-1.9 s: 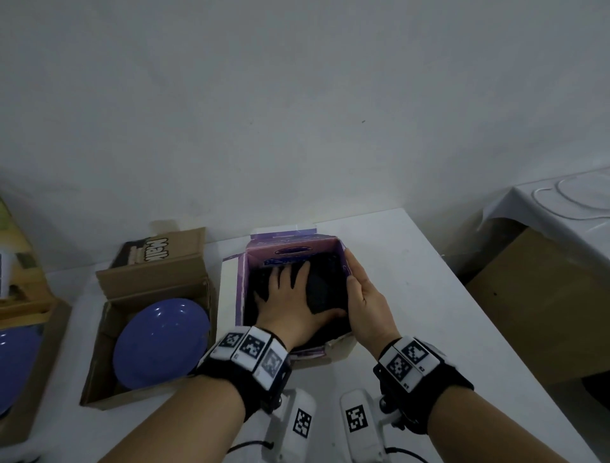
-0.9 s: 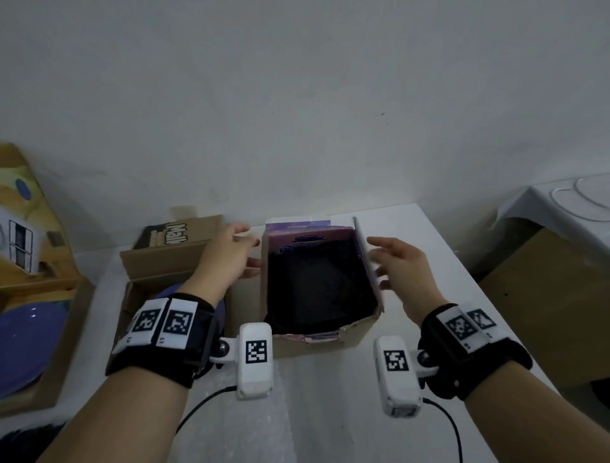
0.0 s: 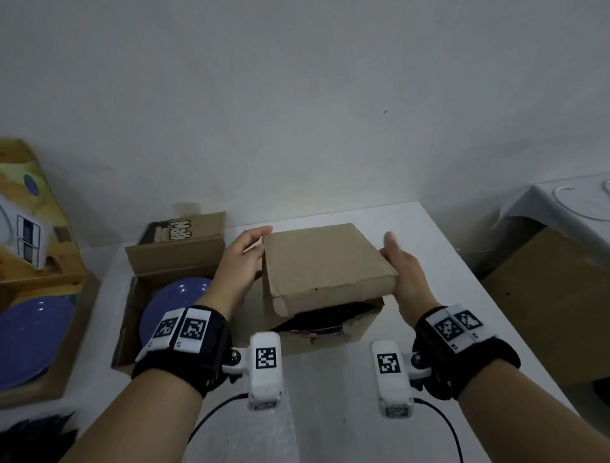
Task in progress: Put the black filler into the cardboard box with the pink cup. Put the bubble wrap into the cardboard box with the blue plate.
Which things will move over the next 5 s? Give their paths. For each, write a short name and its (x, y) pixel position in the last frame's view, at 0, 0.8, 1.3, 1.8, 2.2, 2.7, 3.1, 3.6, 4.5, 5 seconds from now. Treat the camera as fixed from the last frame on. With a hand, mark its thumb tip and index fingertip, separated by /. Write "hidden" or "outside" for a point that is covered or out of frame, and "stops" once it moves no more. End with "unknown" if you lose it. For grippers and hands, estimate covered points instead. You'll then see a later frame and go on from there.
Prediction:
plain cardboard box with pink lining: (324, 284) (319, 289) (319, 288) (316, 288) (315, 286) (314, 286) (314, 286) (314, 285) (323, 270) (329, 266)
left hand: (267, 241)/(275, 229) (287, 281)/(268, 249) (299, 309)/(275, 251) (297, 266)/(268, 236) (291, 257)/(272, 230) (290, 258)/(271, 231) (291, 259)/(272, 231) (291, 259)/(271, 231) (294, 256)/(279, 239) (137, 324)/(132, 300)
right hand: (379, 235)/(374, 264) (361, 303)/(376, 304) (357, 308)/(385, 310) (356, 307)/(380, 287) (326, 331)/(329, 314) (323, 341)/(325, 324) (324, 341)/(327, 335) (324, 329)/(328, 310) (330, 310)/(342, 248) (218, 316)/(219, 300)

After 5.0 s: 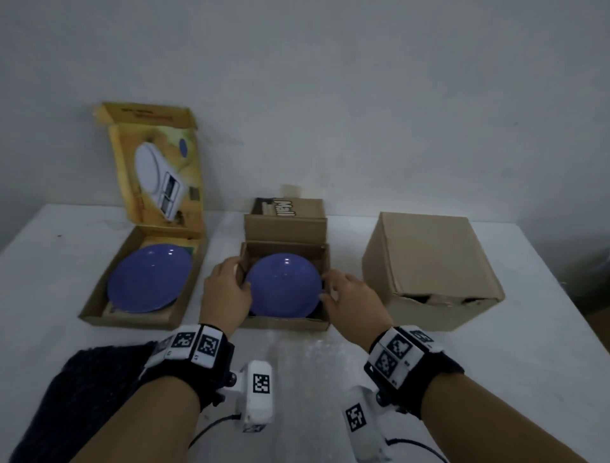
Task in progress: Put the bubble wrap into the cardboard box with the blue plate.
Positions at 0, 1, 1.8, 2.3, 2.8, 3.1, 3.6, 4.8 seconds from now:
bubble wrap sheet: (315, 396) (315, 396) (281, 321) (318, 249) (326, 242) (308, 236) (298, 256) (286, 256)
left hand: (246, 282)/(243, 261) (244, 293)/(236, 263) (250, 281)/(238, 265) (243, 280)/(241, 263) (257, 281)/(253, 254) (257, 286)/(255, 260) stops
right hand: (322, 291)/(322, 277) (303, 403)/(294, 341) (280, 360)/(294, 287) (337, 264)/(327, 239) (333, 275)/(318, 238) (317, 254)/(313, 239) (297, 279)/(295, 262) (309, 264)/(305, 246)

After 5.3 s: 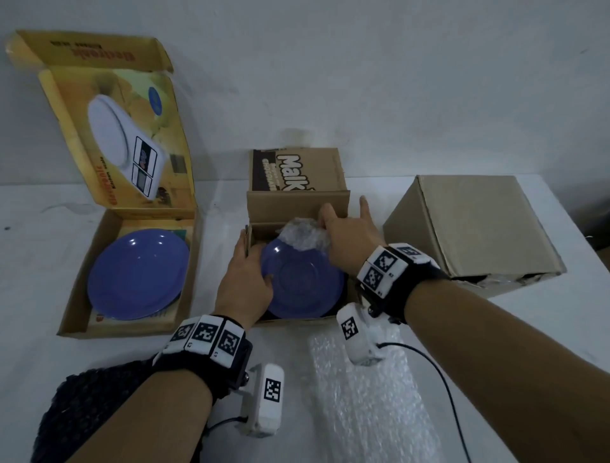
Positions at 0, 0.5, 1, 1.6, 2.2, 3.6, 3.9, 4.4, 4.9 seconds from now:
bubble wrap sheet: (372, 396) (372, 396) (372, 396) (373, 237) (327, 292) (332, 303) (333, 304) (334, 305) (345, 292)
bubble wrap sheet: hidden hidden hidden (372, 431) (372, 431) (372, 431) (372, 431) (372, 431) (353, 424)
left hand: (268, 271)/(269, 242) (270, 269)/(265, 234) (265, 279)/(255, 240) (264, 278)/(255, 240) (273, 281)/(259, 240) (269, 280)/(255, 239) (269, 280)/(255, 239) (265, 276)/(259, 240) (263, 283)/(255, 250)
right hand: (333, 245)/(324, 214) (343, 254)/(332, 228) (364, 420)/(336, 365) (403, 267)/(393, 245) (348, 326)/(326, 297) (334, 296)/(337, 298) (332, 290)/(333, 296) (349, 313)/(322, 297) (350, 387)/(350, 376)

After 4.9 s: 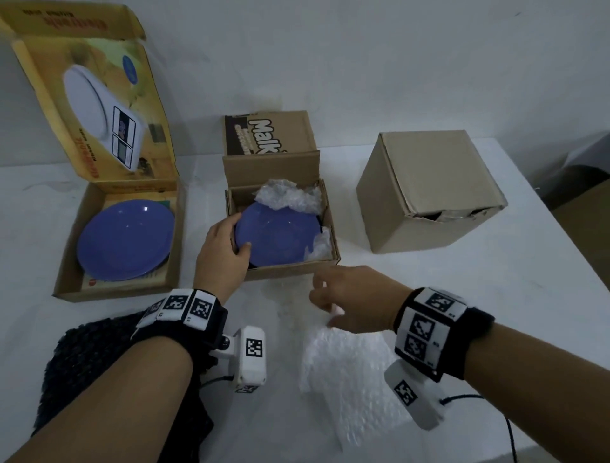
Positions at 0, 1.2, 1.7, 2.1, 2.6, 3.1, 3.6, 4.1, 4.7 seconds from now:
bubble wrap sheet: (334, 348) (238, 235) (238, 239) (240, 240) (240, 239) (241, 240) (250, 249) stops
bubble wrap sheet: hidden (350, 360) (350, 360) (350, 360) (350, 360) (350, 360) (350, 360) (350, 360) (341, 348)
left hand: (247, 241)/(237, 212) (233, 210)/(230, 192) (234, 214)/(229, 195) (235, 215)/(229, 195) (236, 214)/(236, 197) (234, 213)/(229, 201) (235, 219)/(227, 198) (234, 222)/(220, 204) (234, 224)/(227, 208)
right hand: (330, 319)/(329, 308) (250, 254)/(248, 244) (265, 264)/(250, 239) (254, 259)/(253, 239) (244, 266)/(254, 267) (255, 252)/(248, 251) (309, 229)/(298, 214) (325, 355)/(310, 305) (322, 308)/(331, 287)

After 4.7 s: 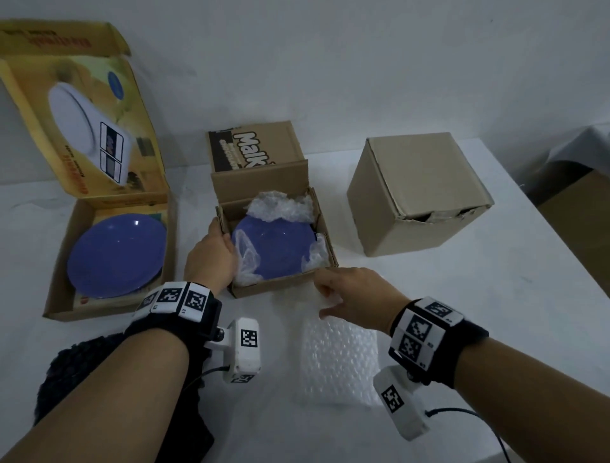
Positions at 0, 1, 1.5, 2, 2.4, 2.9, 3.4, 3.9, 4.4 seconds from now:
bubble wrap sheet: (338, 353) (228, 164) (221, 200) (217, 204) (224, 210) (230, 208) (232, 209) (250, 207) hidden
left hand: (227, 234)/(219, 218) (222, 226)/(222, 213) (223, 226)/(227, 235) (224, 226)/(214, 194) (226, 226)/(216, 195) (229, 224)/(218, 191) (231, 224)/(222, 191) (252, 239)/(253, 231) (264, 210)/(273, 199)
right hand: (318, 313)/(326, 293) (271, 198)/(260, 168) (251, 226)/(232, 207) (250, 215)/(226, 200) (241, 224)/(235, 221) (245, 222)/(236, 222) (250, 221)/(244, 223) (323, 207)/(320, 205) (324, 209)/(316, 205)

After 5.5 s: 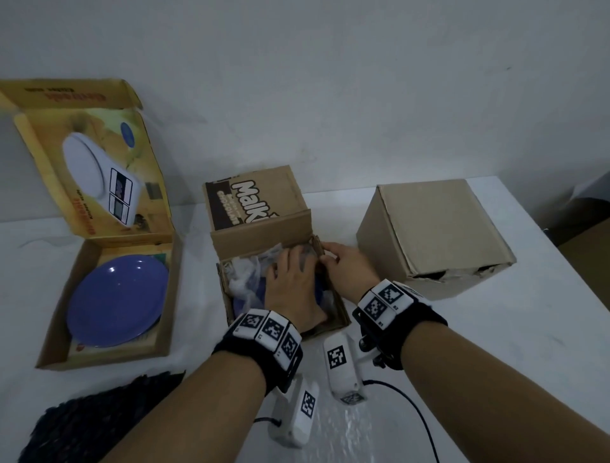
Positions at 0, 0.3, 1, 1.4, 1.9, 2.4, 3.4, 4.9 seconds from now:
bubble wrap sheet: (341, 420) (341, 420) (341, 420) (341, 420) (327, 427) (271, 263) (272, 286) (275, 290)
left hand: (327, 296)/(312, 250) (259, 276)/(262, 259) (249, 340)/(247, 297) (241, 286)/(225, 262) (233, 285)/(225, 273) (212, 270)/(227, 267) (245, 295)/(218, 254) (223, 249)/(215, 226)
right hand: (322, 254)/(314, 243) (325, 259)/(317, 254) (326, 259)/(321, 256) (293, 334)/(318, 338) (309, 399)/(302, 378) (291, 261)/(301, 258) (265, 306)/(267, 252) (306, 210)/(328, 209)

